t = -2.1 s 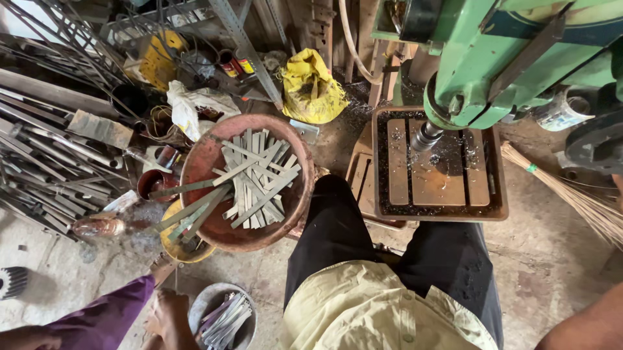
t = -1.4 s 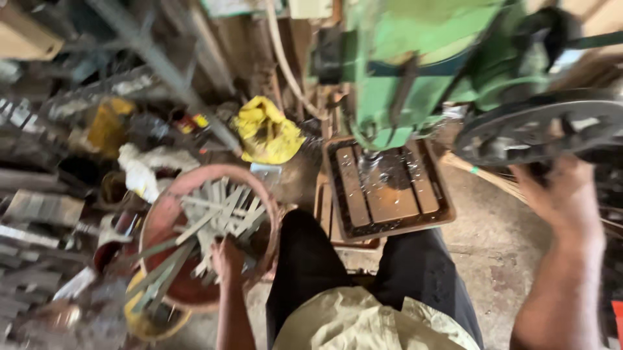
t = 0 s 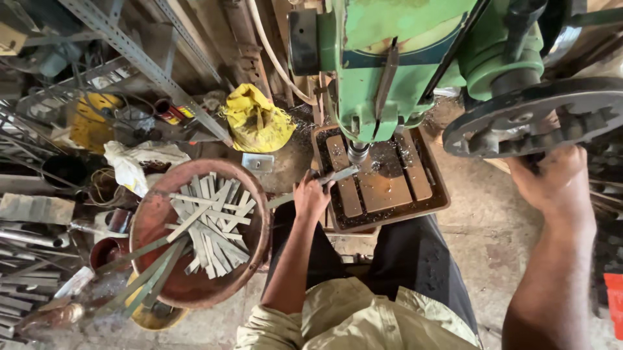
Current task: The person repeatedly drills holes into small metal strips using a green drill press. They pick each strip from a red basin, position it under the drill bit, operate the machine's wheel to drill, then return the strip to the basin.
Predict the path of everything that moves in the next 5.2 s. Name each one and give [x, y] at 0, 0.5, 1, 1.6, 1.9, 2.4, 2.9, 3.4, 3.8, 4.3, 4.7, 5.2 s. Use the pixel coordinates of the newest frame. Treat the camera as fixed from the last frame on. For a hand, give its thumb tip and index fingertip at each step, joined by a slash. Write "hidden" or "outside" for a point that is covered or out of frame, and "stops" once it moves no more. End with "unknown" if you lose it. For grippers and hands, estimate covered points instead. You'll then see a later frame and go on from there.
black drill press feed wheel: [535, 120] [540, 127] [535, 128] [518, 130] [500, 129] [505, 132] [500, 129] [495, 126] [485, 124] [482, 122] [484, 122] [492, 124]
left hand: [331, 182]/[330, 174] [327, 185]/[331, 176] [326, 186]/[331, 176] [332, 183]/[334, 172] [333, 182]/[334, 171] [335, 183]/[334, 171] [332, 184]/[332, 173] [331, 179]/[317, 178] [329, 180]/[310, 180] stops
right hand: [507, 151]/[518, 138] [506, 154]/[518, 139] [506, 156]/[515, 132] [498, 140]/[519, 125] [505, 136]/[516, 130] [508, 138]/[511, 137] [509, 131]/[513, 133] [511, 124]/[518, 124] [509, 125]/[522, 116] [502, 131]/[512, 125] [504, 126]/[512, 128] [520, 121]/[519, 120]

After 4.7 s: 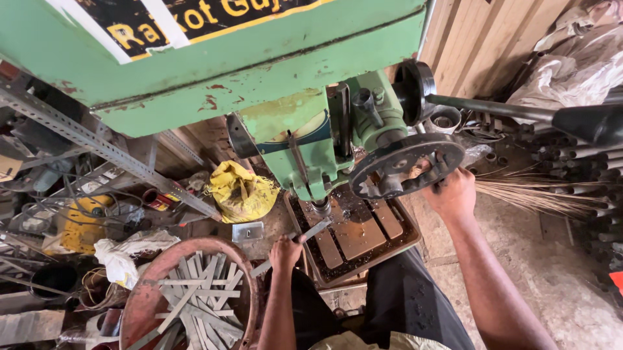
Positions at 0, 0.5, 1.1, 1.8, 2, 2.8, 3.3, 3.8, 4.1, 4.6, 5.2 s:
flat grey metal strip: [291, 247] [291, 249] [288, 245] [268, 216] [259, 235] [286, 240] [284, 243] [286, 243] [285, 243] [282, 242] [289, 241]
black drill press feed wheel: [407, 166] [410, 168] [411, 167] [409, 160] [406, 159] [422, 169] [423, 171] [423, 169] [420, 171] [425, 169] [426, 178]
left hand: [304, 235]/[287, 241] [303, 236]/[288, 245] [303, 235]/[290, 241] [269, 229]/[264, 223] [265, 233]/[253, 229] [287, 241]/[270, 241] [285, 242]/[270, 242] [287, 244]/[276, 243] [287, 245]/[273, 244] [288, 243]/[277, 246] [305, 241]/[293, 236]
right hand: [423, 167]/[430, 167] [428, 162]/[430, 160] [428, 162]/[431, 156] [445, 169]/[445, 170] [443, 167]/[441, 168] [443, 171]/[437, 175] [444, 173]/[443, 184] [434, 174]/[433, 172] [431, 174]/[433, 176] [430, 179]/[432, 171] [442, 180]/[444, 173]

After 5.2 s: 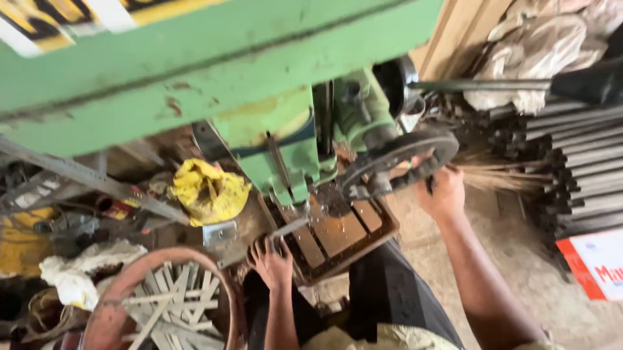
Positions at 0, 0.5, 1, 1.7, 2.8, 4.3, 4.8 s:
black drill press feed wheel: [399, 163] [371, 161] [395, 156] [406, 152] [403, 154] [405, 140] hidden
left hand: [281, 238]/[268, 234] [281, 238]/[267, 235] [273, 245]/[262, 240] [277, 230]/[265, 233] [280, 229]/[262, 234] [272, 230]/[265, 236] outside
right hand: [416, 164]/[417, 158] [410, 170]/[409, 152] [401, 166]/[405, 155] [406, 157]/[414, 144] [399, 157]/[408, 148] [426, 162]/[427, 165] unknown

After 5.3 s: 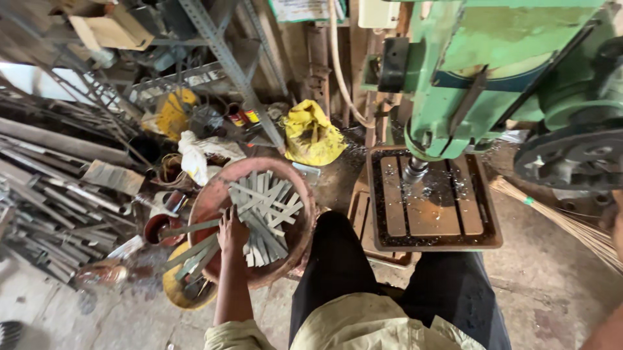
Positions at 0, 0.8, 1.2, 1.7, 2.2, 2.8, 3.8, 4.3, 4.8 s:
flat grey metal strip: hidden [262, 234] [301, 207] [353, 228] [355, 206] [354, 202] [354, 204] stops
black drill press feed wheel: hidden [590, 169] [617, 168] [588, 166] [593, 168] [600, 169] [613, 178] [587, 185] [579, 176]
left hand: [244, 223]/[233, 205] [264, 244]/[261, 248] [310, 218]/[300, 208] [374, 217]/[365, 206] [373, 201]/[359, 206] [370, 201]/[360, 199] [375, 198]/[366, 199] [375, 202]/[361, 204] [375, 201]/[361, 203]

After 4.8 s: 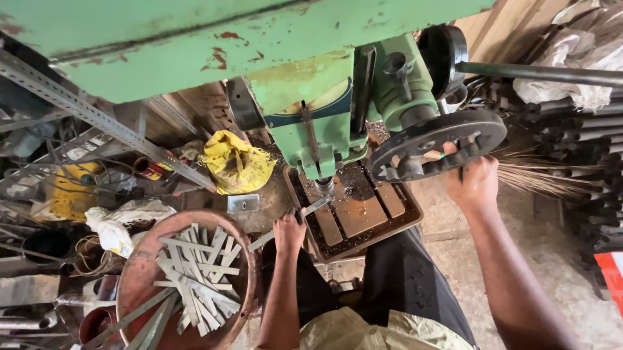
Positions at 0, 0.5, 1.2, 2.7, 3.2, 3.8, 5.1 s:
flat grey metal strip: [289, 223] [292, 218] [291, 220] [287, 220] [260, 204] [282, 218] [289, 218]
black drill press feed wheel: [438, 146] [411, 144] [413, 150] [434, 144] [436, 141] [441, 142] [455, 144]
left hand: [303, 212]/[291, 217] [307, 205]/[296, 204] [305, 209]/[293, 206] [300, 211]/[287, 214] [262, 208]/[261, 208] [281, 219]/[264, 219] [286, 219]/[261, 227]
right hand: [445, 148]/[451, 146] [449, 147]/[445, 132] [447, 148]/[446, 143] [439, 142]/[438, 140] [469, 155]/[466, 162] [459, 159]/[460, 177] [457, 154]/[453, 170]

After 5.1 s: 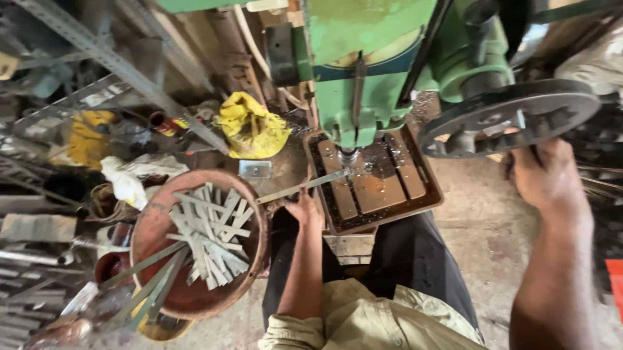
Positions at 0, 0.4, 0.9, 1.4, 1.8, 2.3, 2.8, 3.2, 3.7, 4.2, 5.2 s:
flat grey metal strip: [303, 186] [294, 184] [295, 186] [296, 184] [300, 186] [297, 184] [298, 183] [297, 183] [296, 183] [297, 182] [263, 205]
black drill press feed wheel: [508, 119] [497, 120] [508, 121] [489, 128] [481, 129] [487, 124] [485, 120] [484, 120] [485, 117] [487, 121] hidden
left hand: [299, 186]/[273, 192] [296, 186]/[268, 190] [296, 185]/[272, 186] [299, 182]/[287, 183] [320, 177]/[306, 176] [319, 177]/[300, 172] [317, 176]/[296, 175] [317, 175]/[292, 175] [316, 175]/[292, 175] [317, 174]/[295, 174] [270, 207]/[263, 213]
right hand: [509, 130]/[499, 147] [498, 129]/[493, 147] [489, 142]/[489, 129] [490, 138]/[499, 126] [496, 138]/[497, 130] [494, 126]/[495, 123] [491, 121]/[491, 122] [489, 119]/[490, 122] [489, 115]/[491, 117] [486, 122]/[490, 116] unknown

